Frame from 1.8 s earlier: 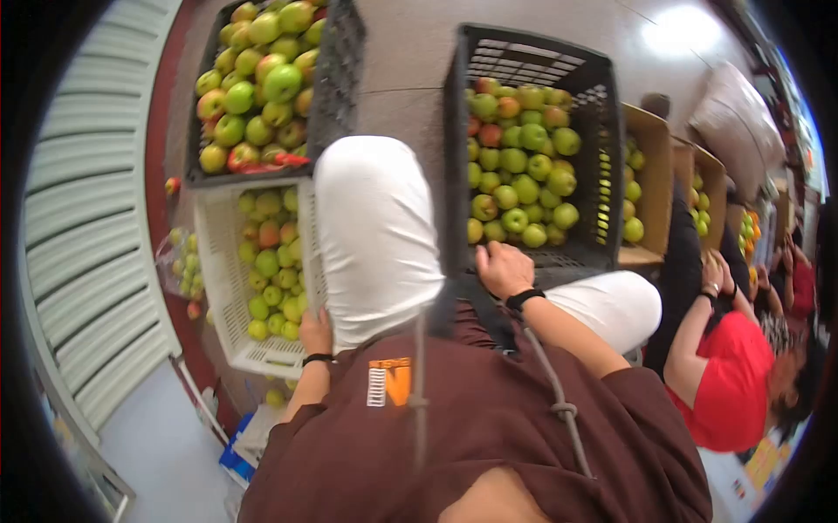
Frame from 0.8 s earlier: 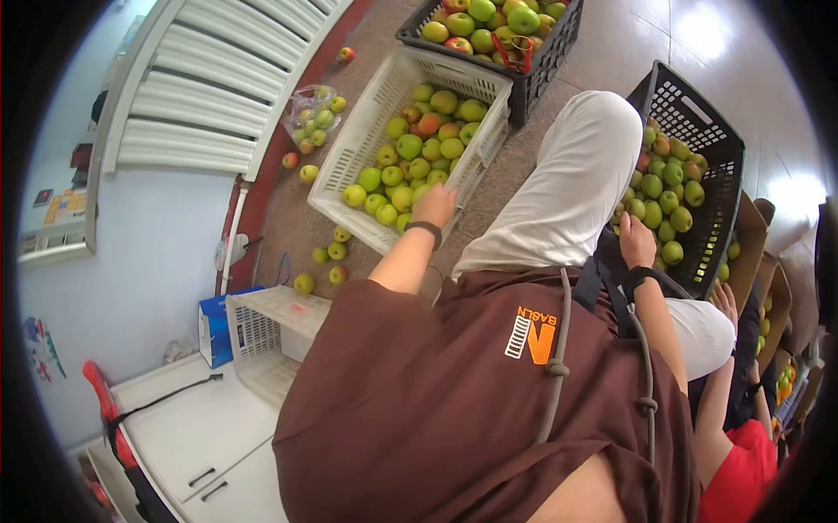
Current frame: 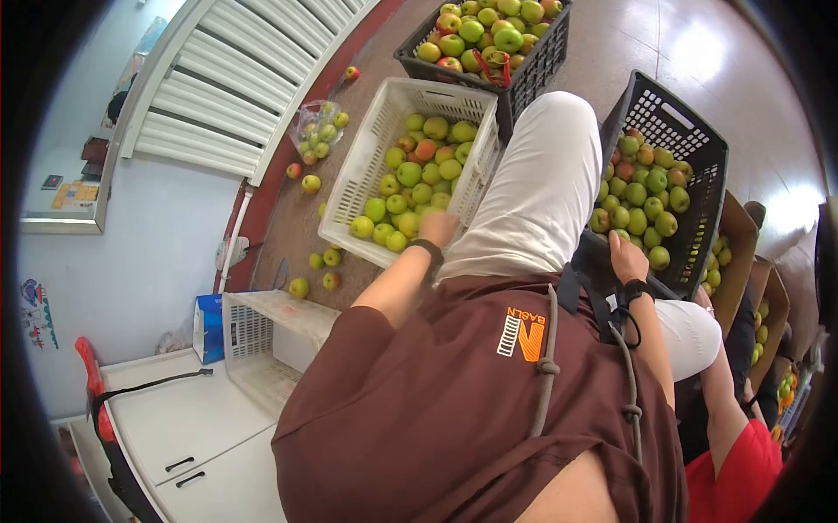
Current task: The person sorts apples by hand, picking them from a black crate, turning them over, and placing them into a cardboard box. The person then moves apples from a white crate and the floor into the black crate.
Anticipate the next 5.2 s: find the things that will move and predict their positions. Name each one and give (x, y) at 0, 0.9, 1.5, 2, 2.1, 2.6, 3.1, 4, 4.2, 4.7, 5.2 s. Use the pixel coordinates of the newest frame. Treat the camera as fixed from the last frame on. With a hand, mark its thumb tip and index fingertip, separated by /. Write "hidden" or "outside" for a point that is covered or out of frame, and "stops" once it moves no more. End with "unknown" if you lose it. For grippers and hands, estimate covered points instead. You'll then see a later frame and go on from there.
large green apple with a blemish: hidden hidden (424, 169) (610, 200) (617, 201) (619, 204) (654, 209) (638, 229) stops
pale green apple: (375, 208) (375, 208) (375, 208) (375, 208) (375, 208) (375, 208) (375, 208) (375, 208) (375, 208) (385, 192) (398, 173)
left hand: (461, 219)/(448, 223) (446, 229)/(435, 208) (409, 149)/(433, 155) (608, 165)/(632, 192) (616, 177)/(638, 199) (615, 185)/(634, 206) (591, 142)/(615, 174) (366, 211)/(358, 209) (381, 209)/(368, 201) (411, 214)/(389, 204) (412, 208)/(390, 202)
right hand: (614, 233)/(616, 246) (612, 230)/(617, 241) (624, 219)/(618, 227) (639, 208)/(635, 197) (641, 212)/(639, 195) (634, 204)/(627, 195) (658, 200)/(658, 205) (640, 235)/(645, 235) (629, 235)/(632, 237) (620, 243)/(626, 242) (619, 242)/(626, 242)

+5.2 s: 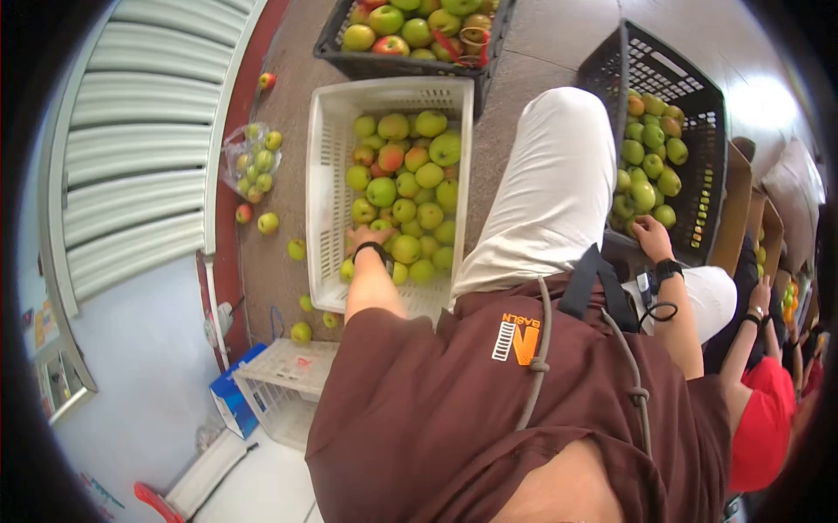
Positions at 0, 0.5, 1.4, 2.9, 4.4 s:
large green apple with a blemish: (642, 196) (642, 196) (666, 206) stops
pale green apple: (369, 212) (378, 190) (613, 187) (639, 194) (639, 194)
left hand: (396, 231)/(367, 227) (394, 199)/(380, 184) (664, 207)/(662, 195) (645, 182)/(653, 197) (373, 239)/(362, 238)
right hand: (634, 225)/(638, 220) (641, 222)/(642, 219) (685, 195)/(675, 198) (628, 222)/(622, 207) (627, 218)/(628, 215)

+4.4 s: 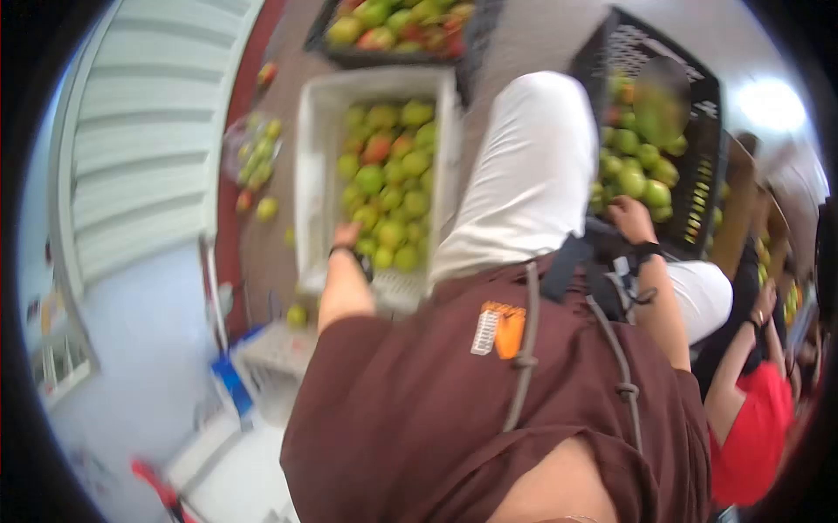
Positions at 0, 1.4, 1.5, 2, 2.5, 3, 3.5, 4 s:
yellow-green apple: hidden hidden hidden (450, 156) (655, 192) (640, 186) (633, 192) (630, 194)
left hand: (363, 224)/(354, 223) (398, 218)/(370, 213) (396, 218)/(369, 211) (455, 165)/(446, 134) (666, 181)/(660, 189) (649, 179)/(641, 178) (642, 187)/(635, 180) (632, 181)/(630, 188)
right hand: (613, 208)/(615, 204) (621, 217)/(621, 215) (620, 216)/(620, 214) (625, 207)/(623, 202) (663, 201)/(647, 186) (633, 224)/(635, 209) (626, 217)/(625, 209) (622, 202)/(640, 178)

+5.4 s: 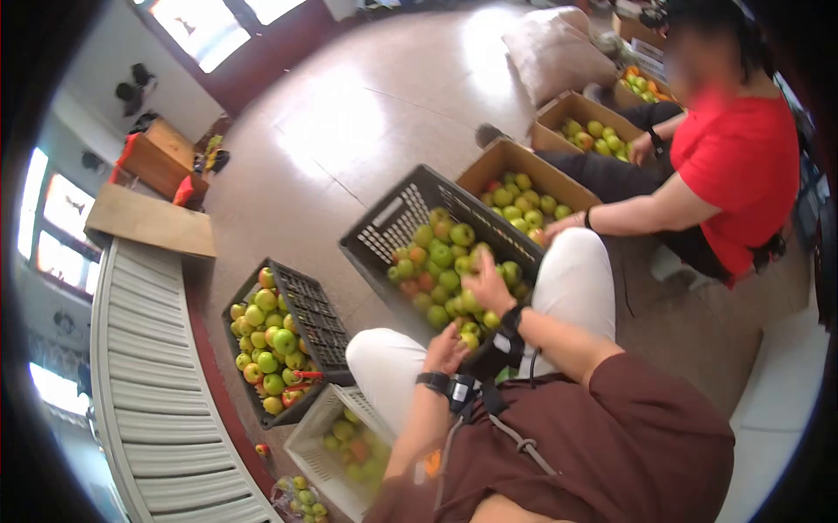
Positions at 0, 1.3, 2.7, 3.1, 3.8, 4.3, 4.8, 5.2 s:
small green apple: hidden hidden hidden (346, 447) (463, 315) (463, 326) stops
left hand: (453, 323)/(461, 330) (348, 459)/(349, 459) (379, 457)/(383, 457) (330, 446)/(337, 438) (455, 323)/(452, 314) (454, 324)/(453, 323) stops
right hand: (468, 278)/(479, 254) (470, 338)/(472, 332) (468, 337)/(473, 333) (469, 339)/(471, 333) (457, 316)/(457, 313) (473, 338)/(461, 328) (478, 325)/(477, 314) (475, 330)/(477, 325)

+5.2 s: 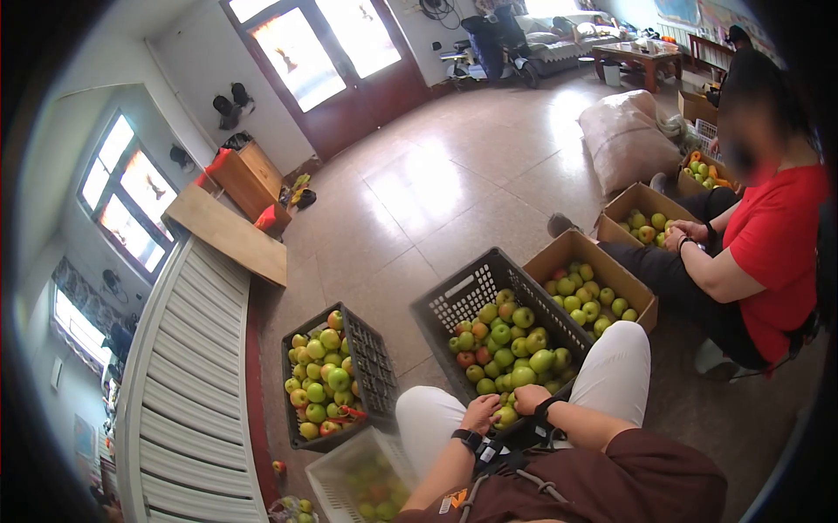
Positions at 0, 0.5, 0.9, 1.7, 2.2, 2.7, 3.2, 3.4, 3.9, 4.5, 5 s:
left hand: (497, 395)/(498, 394) (474, 390)/(481, 387) (330, 471)/(341, 482) (439, 511)/(438, 514) (445, 510)/(443, 512) (451, 518)/(449, 516) (452, 519)/(450, 521) (468, 518)/(467, 516) (451, 520)/(452, 521) (435, 501)/(436, 499) (371, 495)/(386, 491)

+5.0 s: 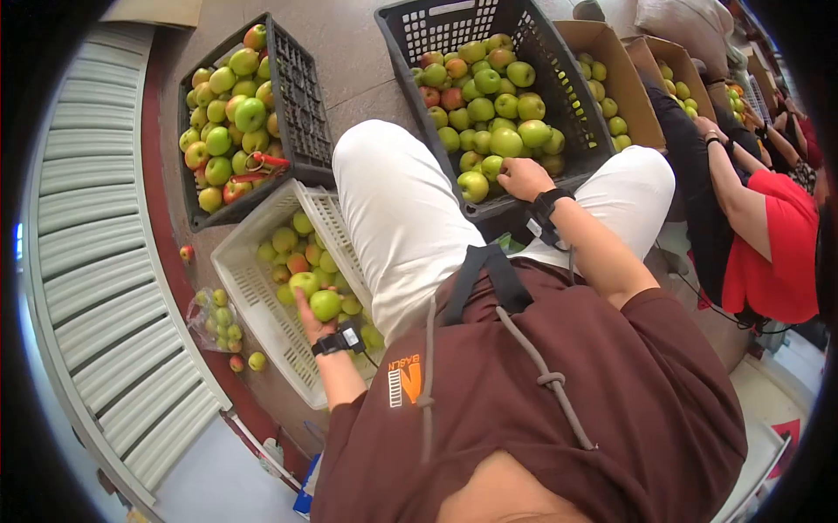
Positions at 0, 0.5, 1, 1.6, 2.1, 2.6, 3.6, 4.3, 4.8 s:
light green apple: (304, 284) (483, 162) (482, 141) (470, 148) (476, 149) stops
bright green apple: (325, 305) (469, 211) (472, 170) (462, 170) (496, 166) stops
large oblong green apple: (329, 230) (329, 230) (329, 230) (329, 230) (329, 230) (329, 230) (329, 230) (322, 231) (295, 219)
left hand: (295, 289)/(313, 278) (475, 153)/(500, 167) (483, 125)/(496, 139) (473, 139)/(481, 146) (484, 138)/(474, 135) (378, 102)/(401, 100) (325, 240)/(309, 237) (321, 235)/(307, 233) (271, 253)/(295, 216)
right hand: (503, 176)/(507, 172) (498, 147)/(476, 148) (514, 161)/(517, 155) (525, 164)/(529, 165) (527, 163)/(529, 164) (547, 120)/(544, 123) (553, 138)/(544, 140) (544, 140)/(540, 143) (531, 123)/(522, 130)

